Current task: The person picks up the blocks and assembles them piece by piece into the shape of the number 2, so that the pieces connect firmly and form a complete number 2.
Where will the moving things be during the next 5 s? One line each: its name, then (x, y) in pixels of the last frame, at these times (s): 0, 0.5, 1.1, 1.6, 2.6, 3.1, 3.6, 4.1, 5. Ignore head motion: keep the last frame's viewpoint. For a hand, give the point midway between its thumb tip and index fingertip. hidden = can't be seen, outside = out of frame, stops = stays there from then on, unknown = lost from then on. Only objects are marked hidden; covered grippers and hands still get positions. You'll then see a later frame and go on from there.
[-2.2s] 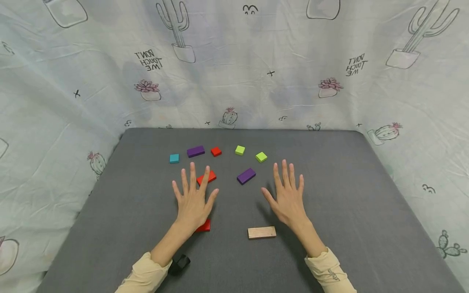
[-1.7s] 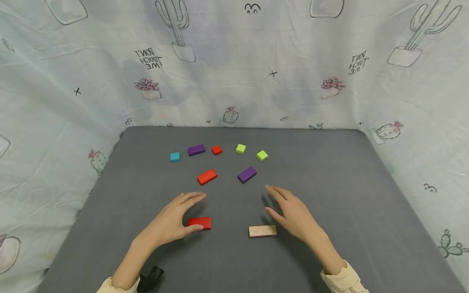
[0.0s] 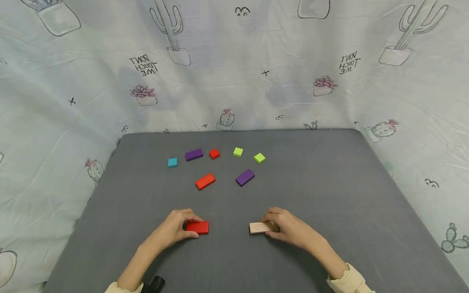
natural wood rectangular block: (263, 227) (252, 205) (236, 216) (229, 222) (221, 227) stops
left hand: (199, 232) (198, 233) (197, 232) (198, 233) (198, 233) (198, 233) (197, 232) (197, 233) (187, 185)
right hand: (261, 231) (250, 209) (235, 220) (227, 227) (219, 233) (212, 234) (205, 234) stops

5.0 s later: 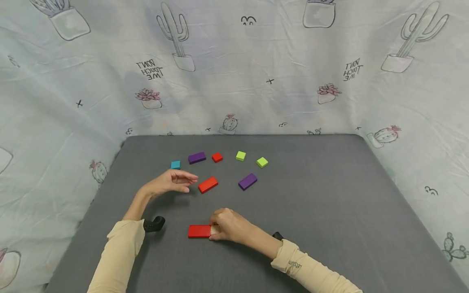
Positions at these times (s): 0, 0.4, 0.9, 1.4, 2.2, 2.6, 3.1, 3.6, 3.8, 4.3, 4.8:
red rectangular block: (208, 185) (208, 185) (209, 185) (209, 183) (195, 200) (195, 208) (199, 210) stops
left hand: (190, 187) (203, 183) (206, 186) (206, 184) (192, 201) (192, 209) (196, 212) stops

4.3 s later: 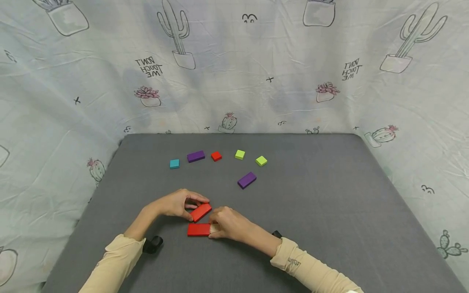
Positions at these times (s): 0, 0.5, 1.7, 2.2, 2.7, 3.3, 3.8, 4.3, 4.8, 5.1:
purple rectangular block: (247, 180) (247, 180) (247, 180) (247, 180) (247, 180) (247, 180) (247, 180) (246, 179) (244, 174) (236, 170)
right hand: (206, 234) (206, 234) (205, 233) (206, 232) (207, 233) (220, 214) (251, 178) (244, 182) (242, 176) (234, 171)

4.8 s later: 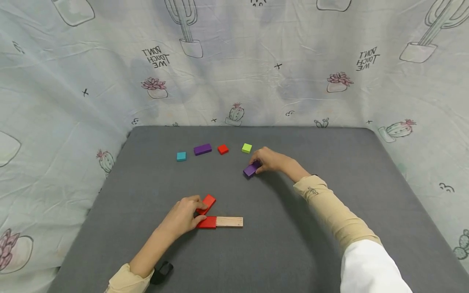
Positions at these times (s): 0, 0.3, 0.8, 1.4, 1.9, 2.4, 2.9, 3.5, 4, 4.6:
purple rectangular block: (252, 169) (244, 164) (228, 173) (219, 182) (218, 186) stops
right hand: (250, 170) (241, 166) (225, 173) (216, 182) (215, 186) (213, 187) (212, 188) (214, 184) (258, 151) (265, 158)

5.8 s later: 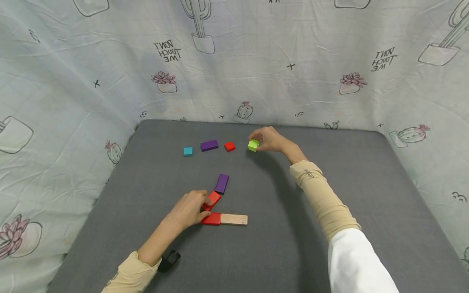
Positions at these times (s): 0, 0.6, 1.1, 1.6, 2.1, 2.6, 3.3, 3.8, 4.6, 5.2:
lime green square block: (254, 144) (236, 149) (231, 156) (228, 161) (226, 163) (225, 165) (225, 168) stops
right hand: (251, 146) (233, 150) (227, 157) (223, 163) (220, 166) (220, 169) (221, 171) (221, 172) (219, 174) (221, 170)

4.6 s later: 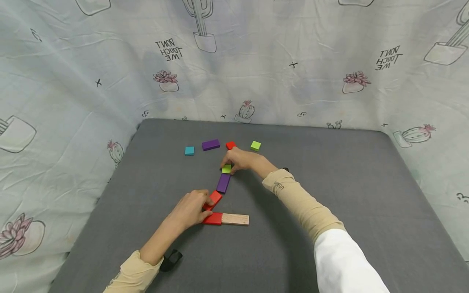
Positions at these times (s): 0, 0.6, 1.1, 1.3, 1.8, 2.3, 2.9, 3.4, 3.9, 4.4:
lime green square block: (256, 146) (256, 146) (256, 146) (255, 145) (258, 143) (245, 135) (229, 140) (224, 147) (220, 153) (222, 159)
right hand: (222, 172) (224, 168) (251, 142) (253, 143) (256, 140) (242, 135) (226, 140) (220, 147) (217, 155) (220, 159)

